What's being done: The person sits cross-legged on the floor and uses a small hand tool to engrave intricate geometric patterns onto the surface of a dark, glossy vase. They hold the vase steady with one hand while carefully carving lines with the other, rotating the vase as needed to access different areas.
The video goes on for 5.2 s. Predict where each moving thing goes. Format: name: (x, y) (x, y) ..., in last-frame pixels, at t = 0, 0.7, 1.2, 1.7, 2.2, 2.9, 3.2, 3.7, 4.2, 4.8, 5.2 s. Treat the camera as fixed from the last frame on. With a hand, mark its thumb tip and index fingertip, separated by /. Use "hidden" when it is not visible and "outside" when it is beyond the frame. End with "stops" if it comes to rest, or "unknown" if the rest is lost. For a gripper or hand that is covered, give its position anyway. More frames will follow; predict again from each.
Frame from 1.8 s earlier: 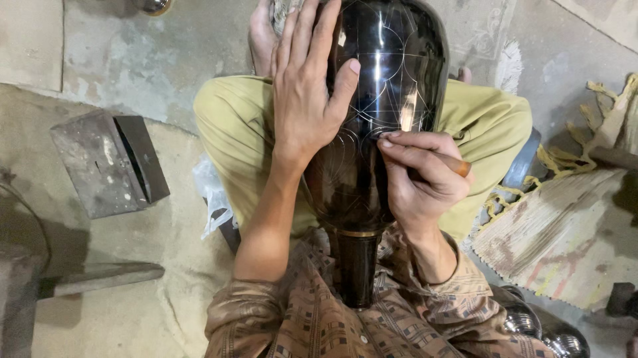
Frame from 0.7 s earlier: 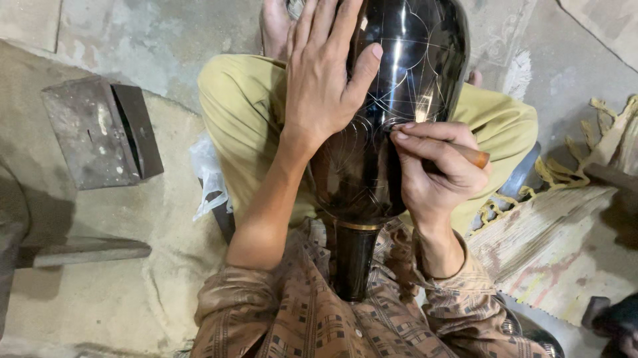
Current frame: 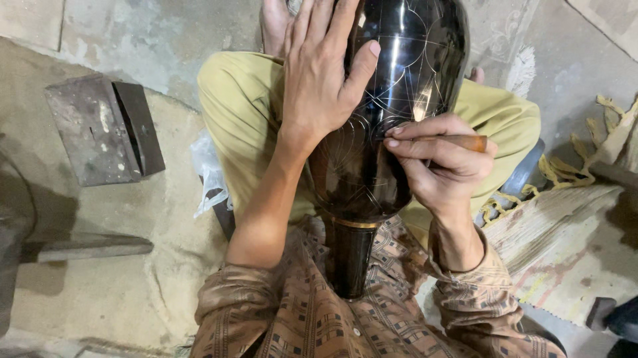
wooden-handled engraving tool: (442, 141) (439, 138) (437, 133) (435, 135) (434, 136) (437, 139) (437, 142) (439, 144) (441, 148) (443, 151) (443, 154)
left hand: (374, 44)/outside (371, 47)/outside (370, 43)/outside (369, 47)/outside (367, 43)/outside (368, 45)/outside (367, 47)/outside (368, 46)/(350, 2) stops
right hand: (392, 139)/(395, 142) (391, 140)/(392, 143) (397, 137)/(392, 140) (397, 143)/(393, 149) (390, 143)/(390, 150) (407, 155)/(396, 160) (409, 157)/(397, 162) (412, 159)/(401, 164) (413, 162)/(404, 172) (417, 167)/(410, 174) (419, 171)/(412, 176)

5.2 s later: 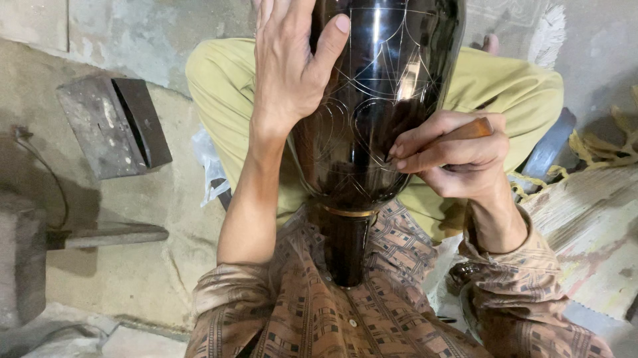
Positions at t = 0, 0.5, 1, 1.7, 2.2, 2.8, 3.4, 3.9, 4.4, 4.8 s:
large glossy black engraved vase: (368, 93) (375, 90) (375, 92) (378, 90) (379, 89) (379, 88) stops
wooden-handled engraving tool: (443, 138) (433, 158) (478, 81) (475, 78) (480, 81) (482, 93) (476, 105) (476, 112) (468, 123) (469, 129)
right hand: (418, 158)/(408, 164) (391, 167)/(402, 168) (426, 104)/(436, 96) (427, 105)/(428, 103) (433, 106)/(434, 110) (437, 105)/(436, 111) (426, 106)/(434, 113) (428, 111)/(436, 118) (425, 116)/(435, 119) (427, 120)/(436, 125)

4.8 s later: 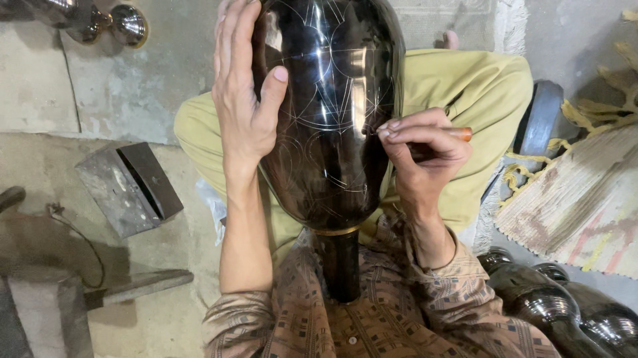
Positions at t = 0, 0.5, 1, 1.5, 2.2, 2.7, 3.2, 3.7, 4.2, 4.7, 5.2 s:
wooden-handled engraving tool: (424, 133) (423, 143) (423, 150) (420, 158) (418, 163) (417, 168) (413, 175) (414, 176) (411, 183) (410, 185) (407, 188)
right hand: (384, 131)/(391, 136) (385, 139)/(392, 145) (384, 143)/(391, 149) (382, 149)/(391, 157) (382, 152)/(388, 161) (380, 157)/(389, 166) (374, 163)/(382, 174) (377, 165)/(383, 175) (373, 169)/(378, 181) (371, 169)/(378, 181) (369, 172)/(375, 186)

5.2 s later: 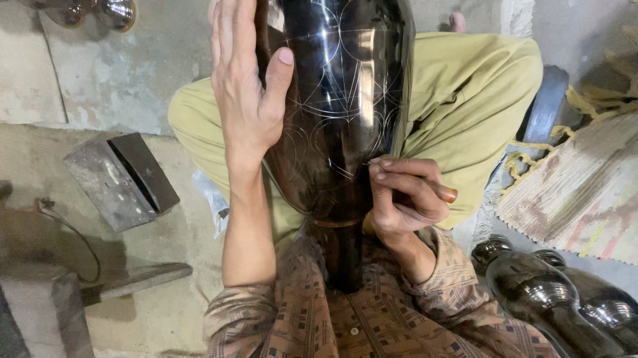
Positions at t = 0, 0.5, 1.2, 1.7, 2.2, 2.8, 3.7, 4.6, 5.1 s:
large glossy black engraved vase: (335, 102) (336, 102) (336, 103) (337, 101) (335, 101) (326, 113) (327, 117) (324, 106) (325, 108)
wooden-handled engraving tool: (413, 180) (413, 180) (411, 185) (407, 187) (407, 181) (426, 151) (406, 212) (407, 136) (401, 139)
right hand: (373, 164)/(380, 178) (373, 164)/(380, 178) (372, 167)/(379, 180) (364, 171)/(371, 186) (367, 171)/(372, 183) (390, 148)/(392, 145) (376, 226)/(376, 210) (367, 126)/(376, 122) (357, 129)/(365, 131)

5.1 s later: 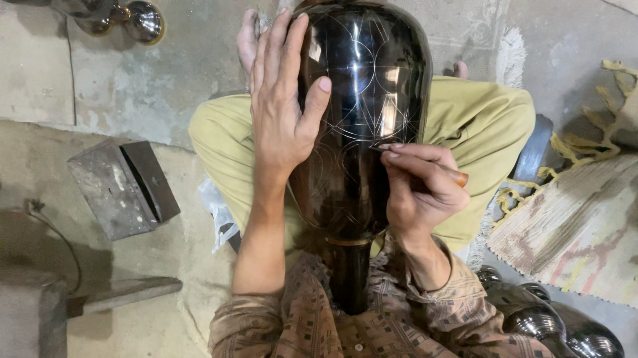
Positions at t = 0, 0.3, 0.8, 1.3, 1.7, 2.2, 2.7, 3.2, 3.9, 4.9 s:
wooden-handled engraving tool: (425, 164) (424, 164) (418, 162) (416, 158) (416, 161) (416, 161) (418, 163) (419, 169) (427, 159) (426, 113)
left hand: (328, 78)/(301, 18) (326, 76)/(299, 23) (324, 77)/(297, 24) (323, 76)/(294, 21) (323, 74)/(293, 21) (323, 76)/(292, 25) (324, 77)/(292, 24) (323, 78)/(290, 26) (323, 75)/(295, 21) (323, 73)/(294, 17)
right hand: (384, 153)/(393, 154) (384, 151)/(393, 155) (378, 156)/(383, 159) (381, 158)/(381, 163) (378, 160)/(382, 167) (378, 162)/(383, 170) (386, 166)/(387, 174) (391, 174)/(389, 184) (401, 165)/(399, 179) (389, 131)/(389, 132)

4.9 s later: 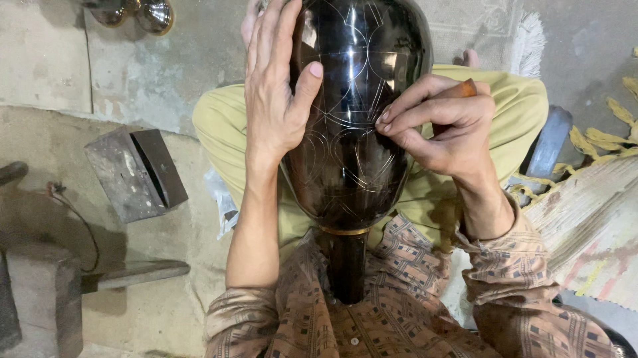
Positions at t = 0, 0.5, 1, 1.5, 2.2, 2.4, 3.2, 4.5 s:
wooden-handled engraving tool: (429, 105) (436, 117) (439, 134) (438, 147) (435, 159) (435, 162) (429, 175) (427, 154)
right hand: (390, 125)/(389, 125) (395, 127)/(399, 132) (397, 136)/(402, 141) (397, 141)/(404, 146) (396, 149)/(407, 155) (396, 151)/(404, 160) (392, 165)/(400, 174) (388, 142)/(398, 140)

